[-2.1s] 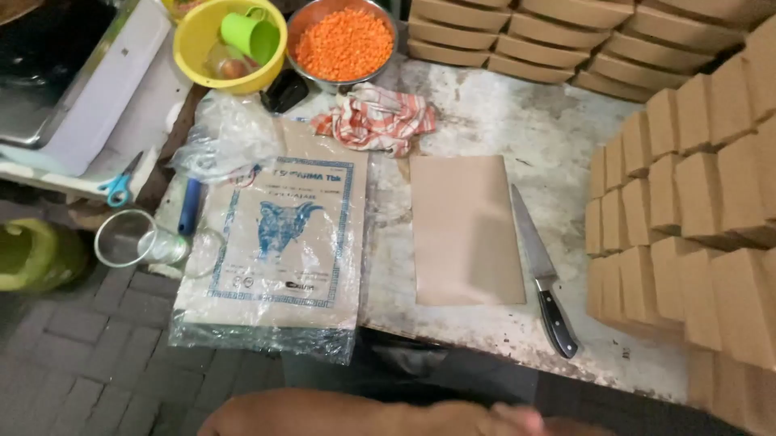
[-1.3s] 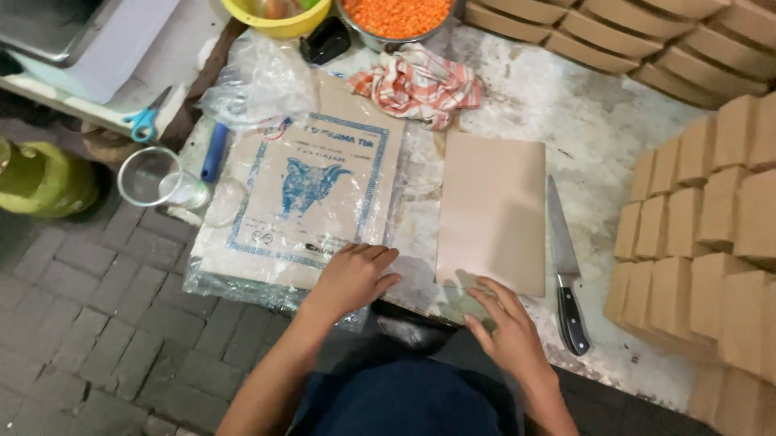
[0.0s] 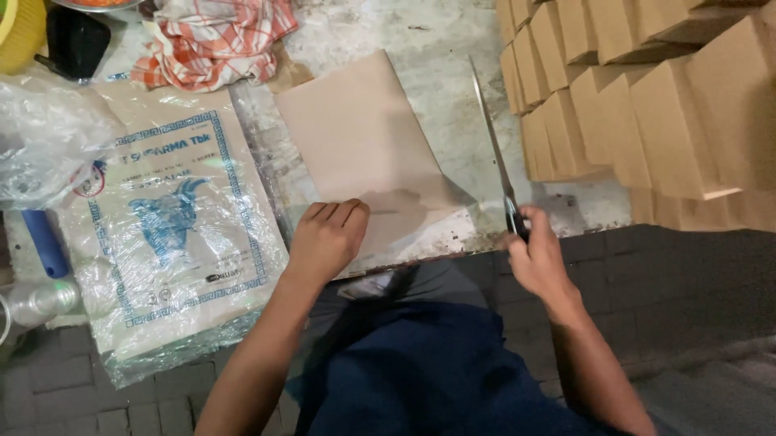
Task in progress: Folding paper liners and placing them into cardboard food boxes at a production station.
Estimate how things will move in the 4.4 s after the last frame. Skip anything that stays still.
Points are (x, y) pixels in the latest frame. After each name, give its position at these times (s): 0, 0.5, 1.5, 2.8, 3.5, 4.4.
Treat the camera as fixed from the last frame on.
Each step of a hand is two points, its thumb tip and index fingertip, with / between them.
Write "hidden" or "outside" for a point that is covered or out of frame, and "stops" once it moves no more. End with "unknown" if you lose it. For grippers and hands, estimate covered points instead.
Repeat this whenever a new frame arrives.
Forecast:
black-handled kitchen knife: (501, 170) (496, 308) (451, 276) (463, 283) (444, 237) (450, 247)
brown paper liner sheet: (361, 145) (367, 154) (354, 179) (358, 194) (361, 192) (366, 219)
left hand: (362, 214)/(360, 216) (361, 231)/(364, 232) (424, 243)/(409, 202) (444, 242)/(430, 195) (421, 212)/(415, 171) (411, 201)/(406, 160)
right hand: (511, 239)/(515, 215) (523, 354)/(518, 323) (466, 324)/(464, 291) (471, 335)/(473, 304) (446, 300)/(451, 270) (452, 303)/(457, 276)

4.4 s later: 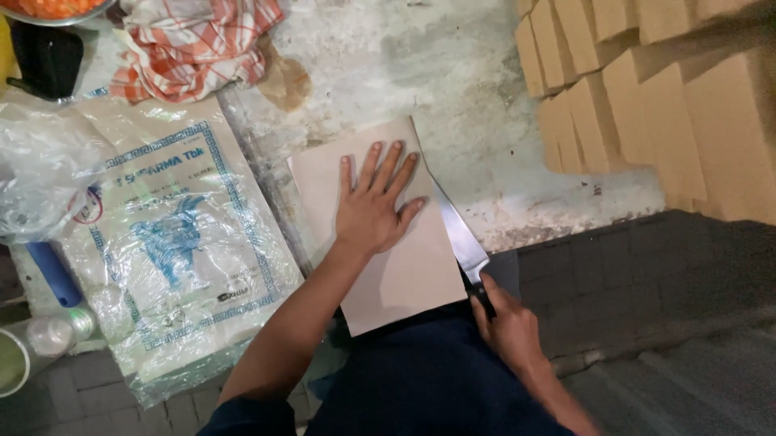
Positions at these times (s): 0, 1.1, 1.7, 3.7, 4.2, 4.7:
black-handled kitchen knife: (468, 249) (455, 233) (460, 228) (470, 175) stops
right hand: (472, 305)/(477, 277) (457, 282)/(467, 260) (464, 276)/(475, 255) unknown

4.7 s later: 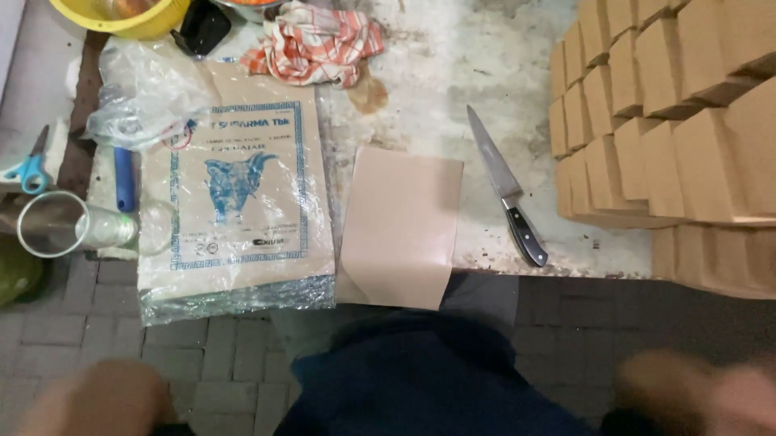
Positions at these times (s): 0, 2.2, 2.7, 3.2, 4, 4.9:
brown paper liner sheet: (400, 226) (400, 226) (400, 226) (400, 226) (417, 200) (422, 137)
right hand: (627, 327)/(632, 313) (641, 322)/(655, 295) unknown

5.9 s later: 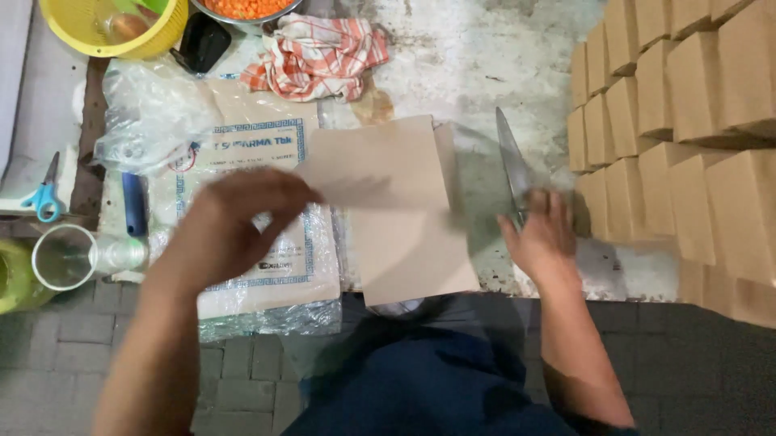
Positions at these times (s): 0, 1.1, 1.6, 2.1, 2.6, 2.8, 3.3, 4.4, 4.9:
black-handled kitchen knife: (518, 188) (482, 201) (473, 196) (477, 194) (514, 207) (520, 197) (518, 173) stops
brown paper liner sheet: (382, 170) (428, 197) (404, 211) (406, 212) (404, 211) (408, 214) (402, 210) (397, 219) (404, 236)
left hand: (307, 215)/(321, 213) (408, 255)/(421, 249) (441, 163)/(440, 130) (457, 161)/(458, 133) (457, 167)/(458, 132) (434, 163)/(434, 135) (375, 289)/(381, 277) (377, 303)/(315, 275) (365, 300)/(375, 286)
right hand: (501, 216)/(532, 194) (491, 270)/(500, 236) (479, 258)/(489, 230) (482, 256)/(494, 230) (508, 269)/(526, 247) (521, 256)/(536, 234) (482, 256)/(491, 227) (457, 279)/(442, 282) (470, 288)/(450, 288)

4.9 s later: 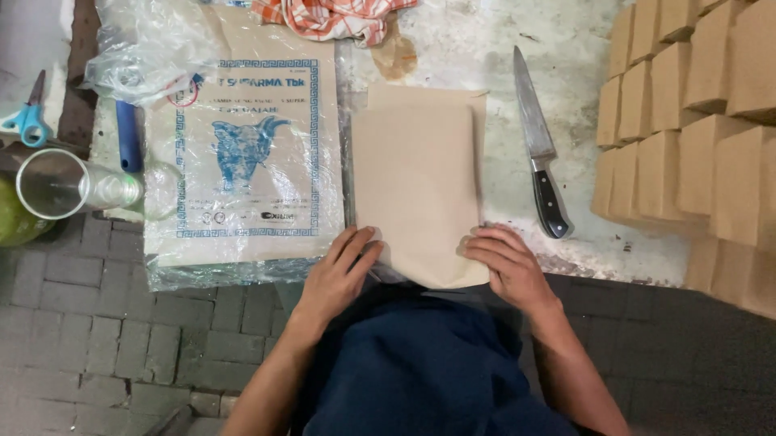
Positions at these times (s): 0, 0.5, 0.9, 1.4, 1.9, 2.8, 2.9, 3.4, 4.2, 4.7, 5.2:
brown paper liner sheet: (418, 195) (422, 182) (422, 176) (418, 174) stops
left hand: (372, 257)/(384, 244) (385, 237)/(384, 231) (381, 199)/(373, 201) (376, 193)/(362, 195) (407, 202)/(398, 186) (414, 209)/(399, 177) (414, 208)/(399, 176) (406, 224)/(397, 180) (402, 230)/(400, 175) (381, 234)/(377, 173) (399, 234)/(397, 215)
right hand: (482, 253)/(461, 252) (480, 227)/(490, 229) (477, 196)/(492, 202) (474, 191)/(487, 196) (471, 187)/(485, 197) (466, 189)/(487, 182) (431, 210)/(445, 204) (472, 205)/(489, 209) (411, 217)/(425, 185) (448, 214)/(472, 154) (466, 226)/(478, 177)

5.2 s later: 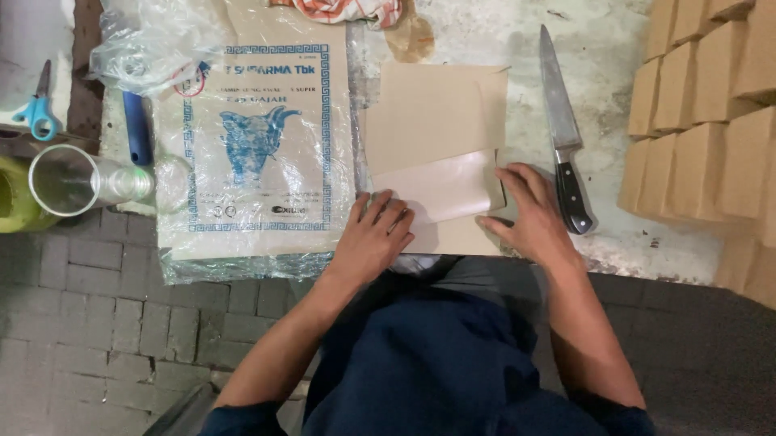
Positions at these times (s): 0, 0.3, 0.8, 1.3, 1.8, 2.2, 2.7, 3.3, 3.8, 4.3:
brown paper liner sheet: (430, 166) (433, 161) (447, 194) (457, 185) (449, 168) (452, 170) (453, 172) (450, 172) (450, 171) (445, 168)
brown paper liner sheet: (443, 79) (443, 79) (443, 79) (443, 79) (443, 79) (443, 79) (443, 79) (443, 79) (443, 79) (423, 128)
left hand: (414, 231)/(412, 212) (411, 223)/(410, 218) (417, 257)/(411, 221) (396, 216)/(414, 209) (399, 195)/(387, 197) (402, 192)/(391, 168) (406, 199)/(424, 164) (429, 209)/(419, 160) (417, 219)/(403, 162) (416, 244)/(431, 191)
right hand: (484, 223)/(498, 171) (487, 217)/(492, 173) (518, 193)/(501, 182) (517, 205)/(516, 179) (506, 180)/(520, 184) (509, 183)/(519, 187) (510, 183)/(519, 187) (436, 200)/(445, 176) (532, 184)/(547, 159) (557, 177)/(575, 147)

